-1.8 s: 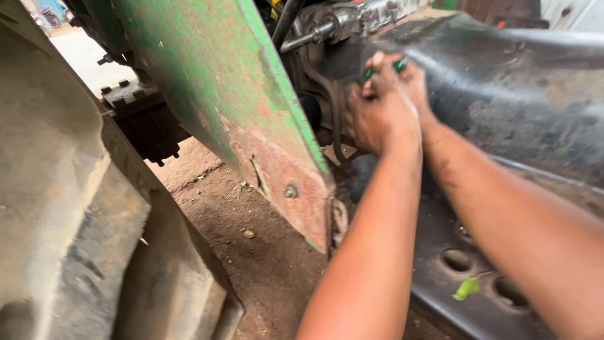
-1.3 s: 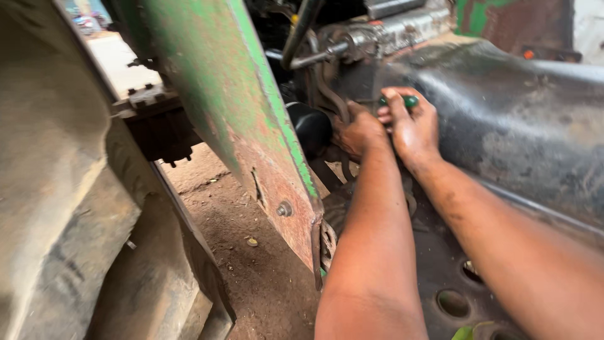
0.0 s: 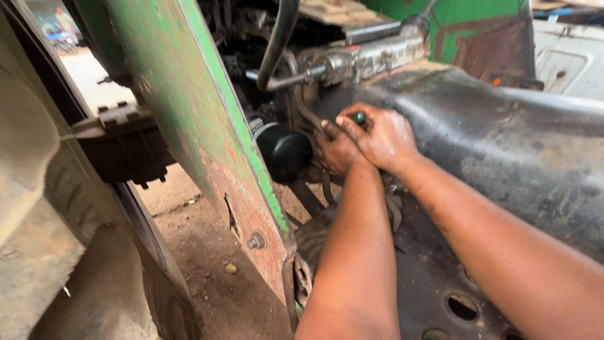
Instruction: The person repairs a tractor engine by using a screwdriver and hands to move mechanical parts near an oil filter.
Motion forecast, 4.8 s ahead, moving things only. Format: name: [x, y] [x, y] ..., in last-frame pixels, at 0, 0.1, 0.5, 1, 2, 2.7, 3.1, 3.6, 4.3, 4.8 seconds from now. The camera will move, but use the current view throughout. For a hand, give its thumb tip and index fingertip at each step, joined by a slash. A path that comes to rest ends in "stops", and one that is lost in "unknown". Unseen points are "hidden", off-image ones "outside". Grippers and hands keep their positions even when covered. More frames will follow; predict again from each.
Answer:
green-handled screwdriver: [355, 119] [357, 117] [358, 134] [350, 133] [340, 133] [351, 131] [342, 139] [351, 123] [349, 109] [363, 107]
left hand: [324, 121]/[323, 129] [320, 126]/[329, 129] [439, 131]/[425, 110] [303, 186]/[296, 168] [325, 123]/[315, 99] [294, 118]/[279, 112] [269, 210]/[261, 205] [271, 273]/[249, 284] [404, 110]/[392, 113] [321, 129]/[312, 144]
right hand: [341, 119]/[348, 114] [342, 122]/[347, 115] [348, 134]/[348, 124] [339, 136]/[342, 131] [325, 136]/[329, 125] [336, 132]/[339, 126] [327, 137]/[333, 131] [337, 126]/[345, 121] [355, 119]/[356, 112] [366, 96]/[362, 98]

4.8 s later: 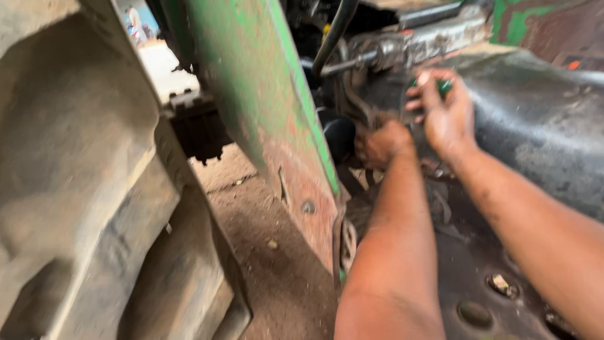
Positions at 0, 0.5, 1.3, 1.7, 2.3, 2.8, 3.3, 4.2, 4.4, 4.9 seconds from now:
green-handled screwdriver: [422, 85] [406, 91] [408, 80] [411, 75] [398, 98] [394, 97] [401, 85] [399, 93] [399, 95] [404, 92]
left hand: [375, 108]/[364, 124] [387, 99]/[361, 123] [358, 106]/[373, 117] [362, 96]/[369, 101] [368, 101]/[367, 108] [366, 107]/[372, 113] [371, 111]/[367, 111] [378, 126]/[367, 127] [379, 120]/[367, 124] [377, 129]/[367, 125]
right hand: [427, 74]/[422, 76] [406, 85]/[405, 83] [393, 90]/[406, 88] [394, 76]/[401, 90] [381, 97]/[396, 99] [389, 85]/[392, 96] [384, 84]/[398, 80] [383, 95]/[396, 96] [382, 97]/[396, 96] [386, 93]/[393, 96]

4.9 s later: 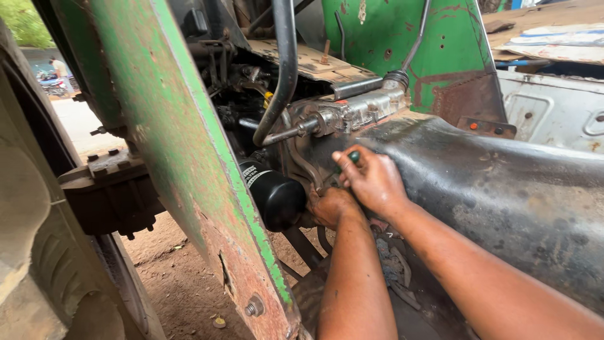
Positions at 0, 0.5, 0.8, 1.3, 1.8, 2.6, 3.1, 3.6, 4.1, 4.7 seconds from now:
green-handled screwdriver: [349, 160] [348, 161] [353, 162] [349, 160] [338, 170] [345, 169] [346, 155] [345, 155] [345, 163] [353, 148]
left hand: [326, 192]/[316, 187] [320, 188]/[317, 186] [318, 183]/[318, 184] [320, 170]/[318, 178] [312, 175]/[318, 177] [308, 175]/[319, 176] [311, 175]/[320, 177] [312, 174]/[314, 178] [315, 173]/[318, 175] [324, 171]/[315, 179]
right hand: [332, 161]/[339, 162] [339, 157]/[344, 164] [340, 157]/[347, 163] [335, 162]/[345, 160] [338, 168]/[338, 169] [332, 173]/[329, 172] [332, 150]/[338, 152] [329, 148]/[340, 155] [331, 156]/[345, 157] [338, 144]/[346, 148]

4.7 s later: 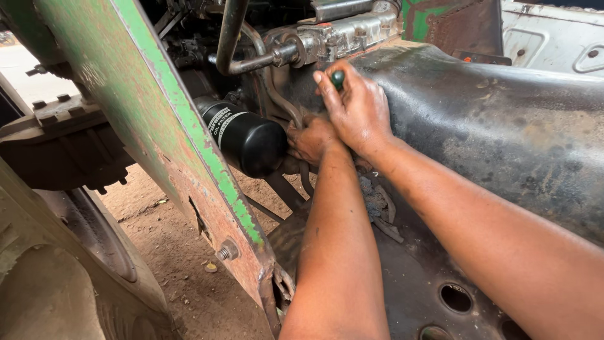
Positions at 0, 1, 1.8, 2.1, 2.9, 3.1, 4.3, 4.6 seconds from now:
green-handled screwdriver: [335, 82] [344, 81] [335, 95] [343, 88] [346, 92] [347, 93] [328, 84] [327, 85]
left hand: [305, 115]/[297, 126] [293, 120]/[299, 123] [295, 118]/[299, 122] [296, 116]/[301, 121] [303, 104]/[297, 121] [304, 109]/[302, 121] [302, 110]/[309, 118] [304, 110]/[315, 114]
right hand: [318, 77]/[328, 83] [329, 77]/[329, 87] [321, 90]/[326, 96] [328, 82]/[336, 90] [331, 88]/[346, 90] [336, 90]/[337, 87] [311, 81]/[323, 72] [312, 83]/[321, 75]

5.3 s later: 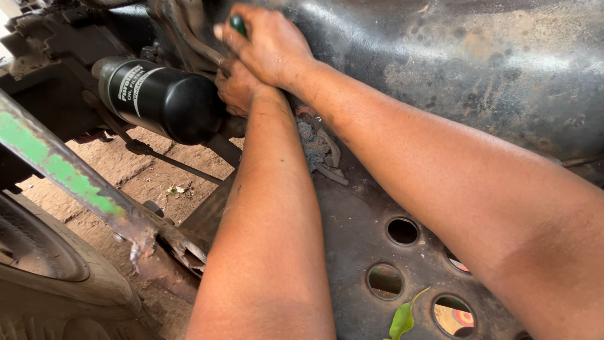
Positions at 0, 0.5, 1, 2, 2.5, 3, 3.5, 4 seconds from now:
green-handled screwdriver: [238, 25] [240, 22] [238, 20] [237, 26] [227, 23] [240, 32] [241, 49] [224, 15]
left hand: [221, 55]/[234, 68] [226, 58]/[237, 69] [221, 64]/[243, 65] [216, 58]/[234, 65] [220, 64]/[238, 63] [219, 69]/[236, 67] [224, 62]/[246, 67] [214, 73]/[234, 72]
right hand: [217, 41]/[233, 39] [221, 25]/[231, 20] [220, 26]/[230, 26] [217, 36]/[232, 43] [211, 35]/[229, 37] [226, 33]/[237, 39] [218, 56]/[229, 35] [209, 31]/[225, 20]

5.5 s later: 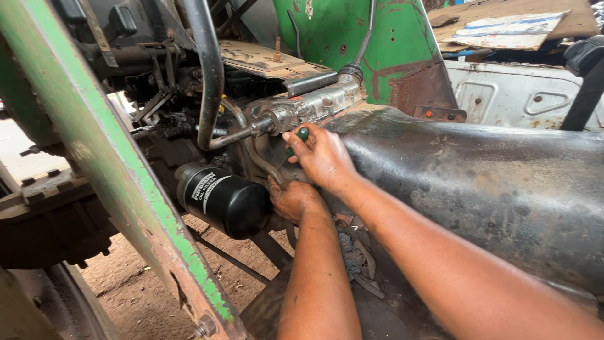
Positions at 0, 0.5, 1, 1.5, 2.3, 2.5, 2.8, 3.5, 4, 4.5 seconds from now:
green-handled screwdriver: [297, 142] [295, 151] [291, 152] [290, 149] [286, 140] [286, 132] [292, 141] [298, 131] [308, 129] [301, 152]
left hand: [280, 183]/[274, 176] [281, 173]/[282, 175] [283, 175]/[281, 173] [282, 165]/[288, 173] [288, 166]/[283, 171] [280, 176]/[277, 173] [279, 176]/[277, 173] [276, 178]/[278, 175] [283, 181]/[277, 173] [282, 179]/[273, 177]
right hand: [285, 135]/[293, 141] [279, 155]/[290, 152] [276, 154]/[290, 150] [275, 155]/[288, 152] [274, 144]/[285, 138] [276, 133]/[287, 125] [277, 145]/[290, 138] [281, 135]/[296, 133] [293, 132]/[306, 133] [283, 147]/[297, 144]

